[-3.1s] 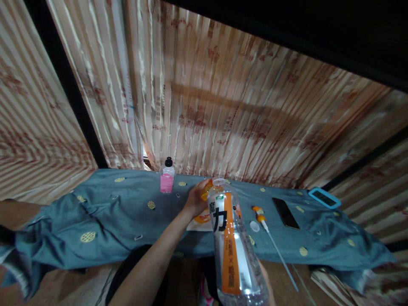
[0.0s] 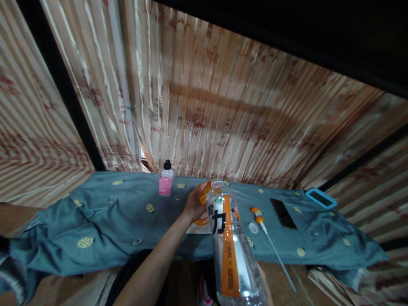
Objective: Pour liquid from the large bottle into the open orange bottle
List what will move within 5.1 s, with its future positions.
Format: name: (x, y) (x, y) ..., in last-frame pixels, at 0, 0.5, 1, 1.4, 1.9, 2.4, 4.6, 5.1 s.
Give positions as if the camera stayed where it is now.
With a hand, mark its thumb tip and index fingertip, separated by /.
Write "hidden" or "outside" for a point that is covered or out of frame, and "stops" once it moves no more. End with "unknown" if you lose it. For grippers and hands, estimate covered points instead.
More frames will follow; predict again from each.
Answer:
right hand: (247, 252)/(237, 251) (250, 253)/(237, 251) (248, 251)/(235, 253) (252, 275)/(242, 259) (251, 254)/(237, 253) (238, 292)/(249, 259) unknown

